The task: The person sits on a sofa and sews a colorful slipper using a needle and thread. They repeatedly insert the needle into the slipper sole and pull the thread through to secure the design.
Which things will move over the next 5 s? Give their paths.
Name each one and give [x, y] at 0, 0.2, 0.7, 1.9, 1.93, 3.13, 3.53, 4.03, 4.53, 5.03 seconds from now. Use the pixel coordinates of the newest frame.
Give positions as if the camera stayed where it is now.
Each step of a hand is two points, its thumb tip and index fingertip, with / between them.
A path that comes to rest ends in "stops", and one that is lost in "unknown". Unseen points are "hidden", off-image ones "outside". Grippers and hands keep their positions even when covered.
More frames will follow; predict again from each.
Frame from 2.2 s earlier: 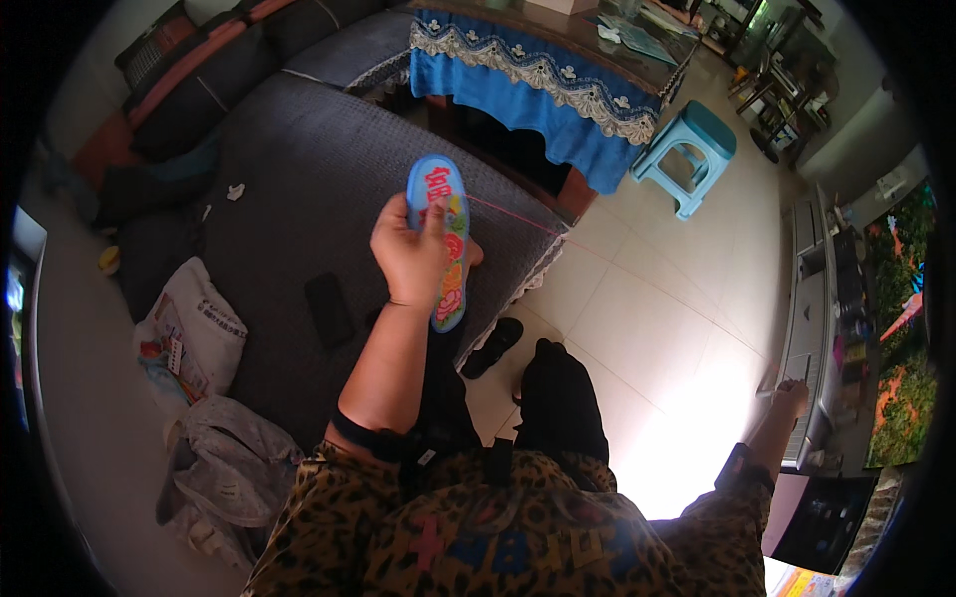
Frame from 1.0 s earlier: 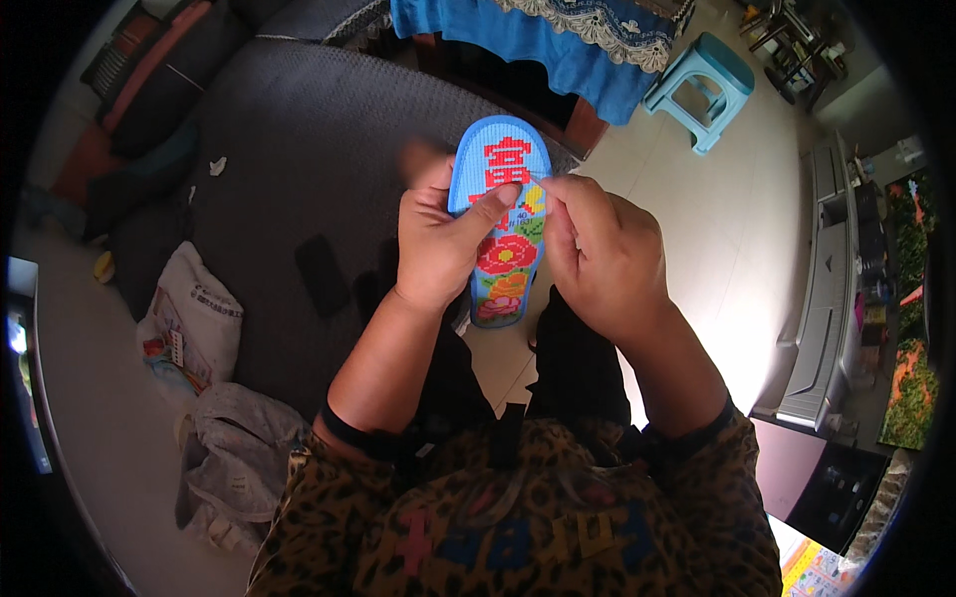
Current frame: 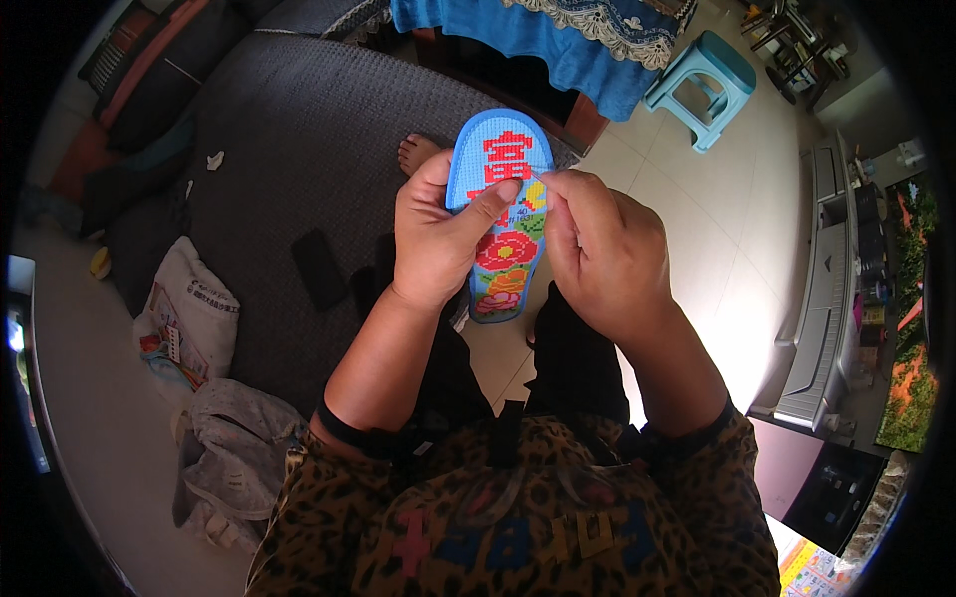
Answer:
blue floral embroidered insole: [503, 215] [504, 215] [504, 214] [476, 182] [467, 181] [460, 188] [489, 182] [531, 217] [521, 217] [467, 193]
sewing needle with red thread: [533, 173] [533, 173] [534, 174] hidden hidden hidden hidden [584, 217] [690, 191] [751, 367]
left hand: [511, 185]/[506, 165] [512, 186]/[504, 165] [512, 185]/[504, 166] [519, 234]/[542, 212] [519, 243]/[548, 223] [530, 267]/[560, 246] [530, 239]/[560, 219] [536, 238]/[568, 222] [520, 192]/[509, 140] [435, 150]/[413, 95]
right hand: [548, 213]/[559, 194] [548, 213]/[558, 193] [548, 214]/[559, 194] [570, 205]/[553, 190] [583, 210]/[555, 193] [589, 234]/[558, 212] [575, 213]/[568, 182] [596, 221]/[580, 216] [707, 188]/[703, 193] [750, 358]/[749, 359]

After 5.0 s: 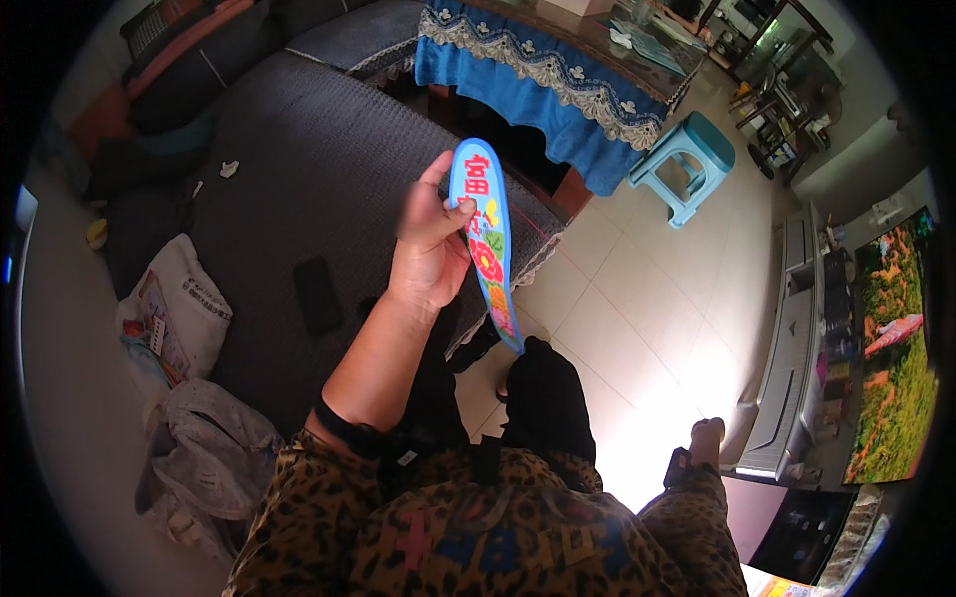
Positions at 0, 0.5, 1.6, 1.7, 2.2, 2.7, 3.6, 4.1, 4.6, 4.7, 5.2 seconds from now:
blue floral embroidered insole: [487, 242] [471, 279] [485, 292] [486, 291] [486, 291] [508, 287] [539, 299] stops
sewing needle with red thread: [711, 421] [665, 267] [514, 237] [513, 237] [511, 236] [531, 236] hidden hidden hidden hidden hidden
left hand: [469, 204]/[456, 155] [450, 190]/[540, 192] [453, 209]/[531, 207] [453, 216]/[538, 207] [450, 215]/[538, 206] [510, 239]/[537, 211] [556, 284]/[539, 246] [559, 286]/[541, 248] [556, 284]/[543, 251] [556, 282]/[544, 250] [550, 276]/[543, 248]
right hand: [711, 414]/[709, 414] [672, 270]/[671, 262] [524, 270]/[534, 249] [526, 270]/[534, 250] [525, 271]/[534, 256] [536, 261]/[540, 249] [571, 261]/[556, 243] [570, 264]/[556, 247] [577, 261]/[554, 239] [576, 258]/[557, 239] [578, 251]/[571, 233]

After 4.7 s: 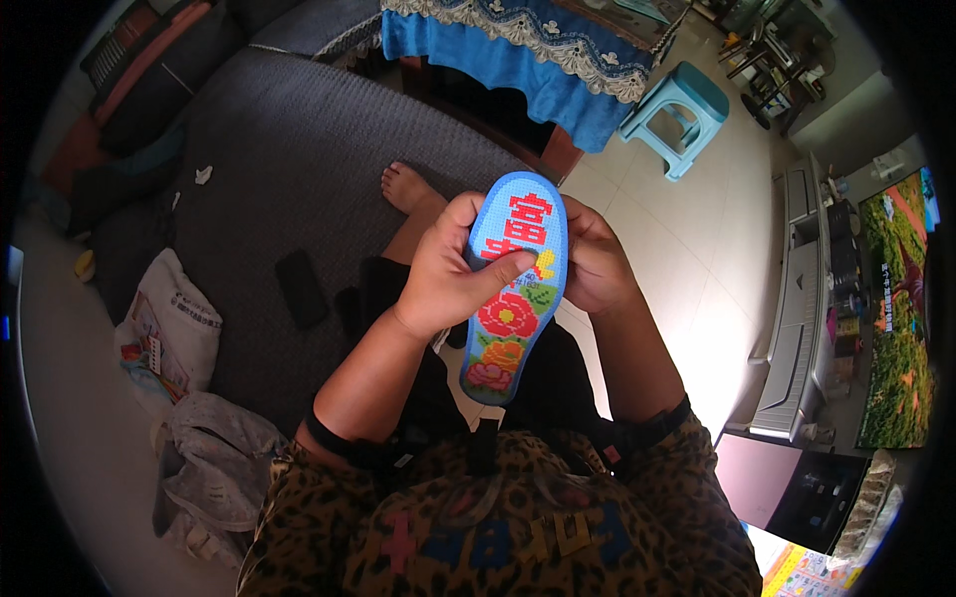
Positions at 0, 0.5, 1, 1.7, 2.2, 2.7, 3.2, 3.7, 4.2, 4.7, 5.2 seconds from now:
blue floral embroidered insole: [514, 284] [511, 281] [501, 268] [398, 217] [480, 256] [491, 260] [490, 260] [490, 259] [490, 258] [494, 256] [508, 258]
sewing needle with red thread: hidden hidden [528, 220] [802, 339] [707, 231] [520, 216] [526, 210] [526, 211] [525, 208] [527, 216] [549, 213]
left hand: [531, 259]/[515, 224] [526, 252]/[516, 221] [511, 234]/[508, 219] [381, 165]/[376, 167] [481, 205]/[479, 188] [498, 220]/[497, 205] [501, 222]/[498, 204] [499, 224]/[497, 203] [501, 220]/[496, 206] [508, 233]/[504, 221] [513, 224]/[513, 203]
right hand: [554, 229]/[530, 209] [557, 220]/[546, 200] [539, 222]/[545, 218] [809, 331]/[803, 337] [727, 243]/[723, 238] [534, 237]/[542, 229] [537, 232]/[547, 226] [540, 230]/[547, 222] [538, 230]/[546, 220] [527, 231]/[541, 228] [567, 212]/[557, 218]

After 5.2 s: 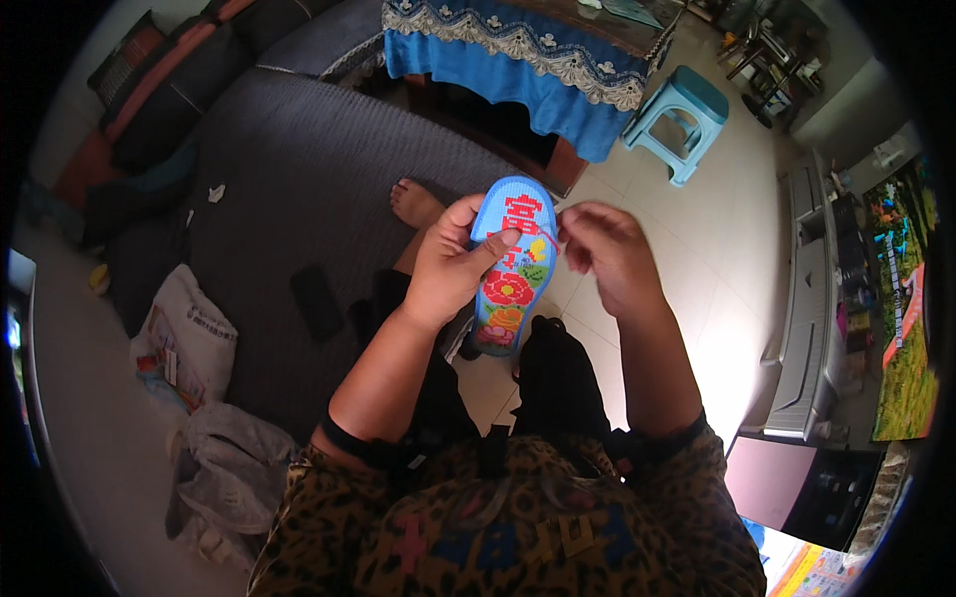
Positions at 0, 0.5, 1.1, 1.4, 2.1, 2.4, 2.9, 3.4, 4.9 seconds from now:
blue floral embroidered insole: [511, 266] [513, 263] [475, 245] [466, 248] [450, 283] [450, 285] [459, 287] [507, 286] [506, 282]
sewing needle with red thread: [549, 222] [567, 219] [733, 352] [749, 362] [472, 221] [467, 223] [476, 224] hidden hidden
left hand: [513, 233]/[513, 213] [514, 234]/[517, 212] [453, 197]/[450, 168] [432, 190]/[449, 152] [416, 217]/[498, 182] [407, 223]/[501, 182] [434, 219]/[501, 195] [518, 250]/[495, 190] [523, 253]/[503, 196]
right hand: [565, 220]/[556, 227] [591, 209]/[582, 210] [735, 349]/[736, 353] [746, 348]/[744, 350] [489, 241]/[495, 223] [482, 249]/[492, 237] [491, 254]/[497, 236] [553, 226]/[535, 214] [547, 227]/[537, 212]

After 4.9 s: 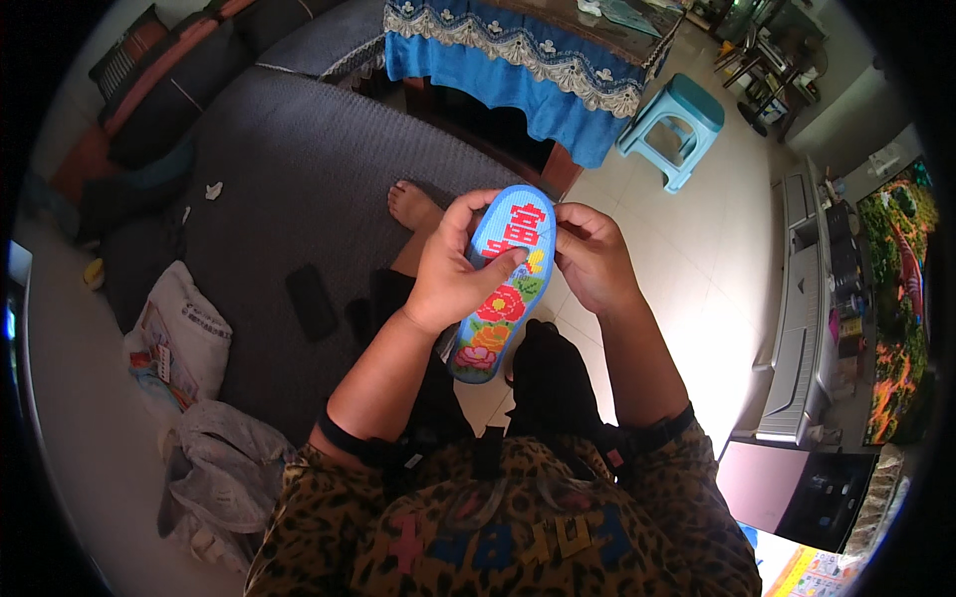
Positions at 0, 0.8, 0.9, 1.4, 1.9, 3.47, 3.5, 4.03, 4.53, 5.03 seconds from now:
blue floral embroidered insole: [505, 282] [460, 244] [448, 236] [454, 237] [490, 266] [500, 264] [501, 266] [523, 265] [473, 245] [442, 273]
sewing needle with red thread: hidden [700, 215] [747, 240] [780, 365] [628, 226] [530, 233] [532, 235] [661, 278] [709, 297] [727, 319]
left hand: [522, 254]/[503, 198] [461, 206]/[456, 195] [450, 200]/[444, 191] [446, 189]/[438, 189] [496, 227]/[492, 211] [508, 244]/[501, 231] [510, 245]/[504, 231] [521, 256]/[527, 221] [453, 206]/[447, 159] [420, 199]/[477, 159]
right hand: [546, 229]/[536, 215] [703, 226]/[694, 228] [758, 247]/[750, 243] [778, 356]/[775, 361] [635, 235]/[634, 227] [536, 238]/[548, 241] [535, 238]/[547, 242] [570, 232]/[558, 231] [713, 297]/[715, 308] [726, 319]/[722, 319]

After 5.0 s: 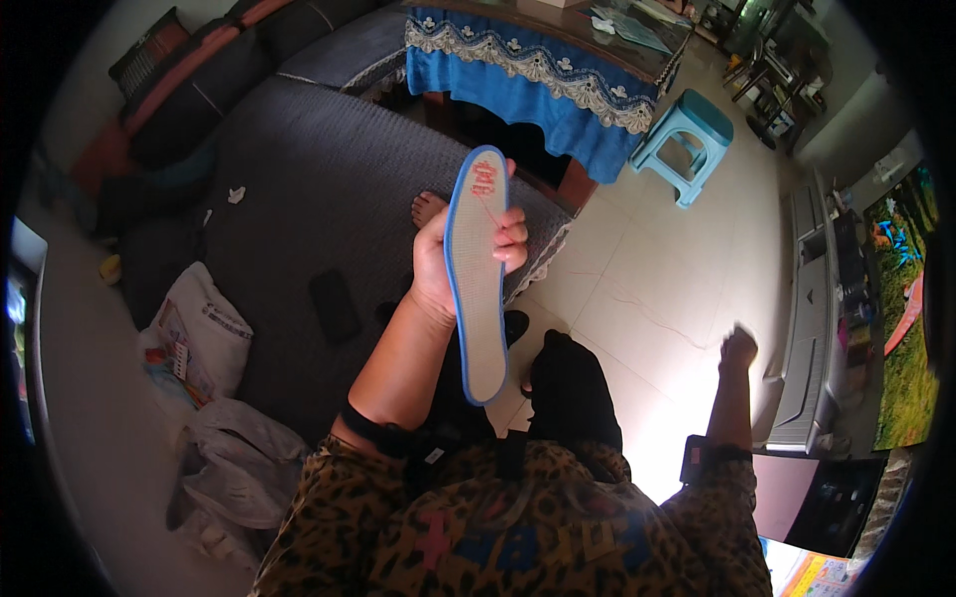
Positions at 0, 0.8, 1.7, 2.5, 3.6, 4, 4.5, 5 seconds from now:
blue floral embroidered insole: [478, 272] [482, 284] [492, 290] [557, 290] [591, 315] [588, 311] [588, 314] [576, 325]
sewing needle with red thread: [738, 327] [504, 228] [511, 231] hidden hidden hidden hidden hidden
left hand: [461, 201]/[511, 167] [455, 218]/[528, 197] [471, 225]/[533, 203] [564, 282]/[549, 207] [589, 317]/[589, 212] [592, 307]/[588, 202] [596, 316]/[593, 212] [578, 293]/[575, 208]
right hand: [737, 327]/[733, 327] [519, 260]/[521, 231] [529, 265]/[528, 240] [587, 251]/[570, 242] [612, 271]/[582, 260] [611, 269]/[580, 255] [617, 276]/[587, 262] [601, 264]/[590, 235]

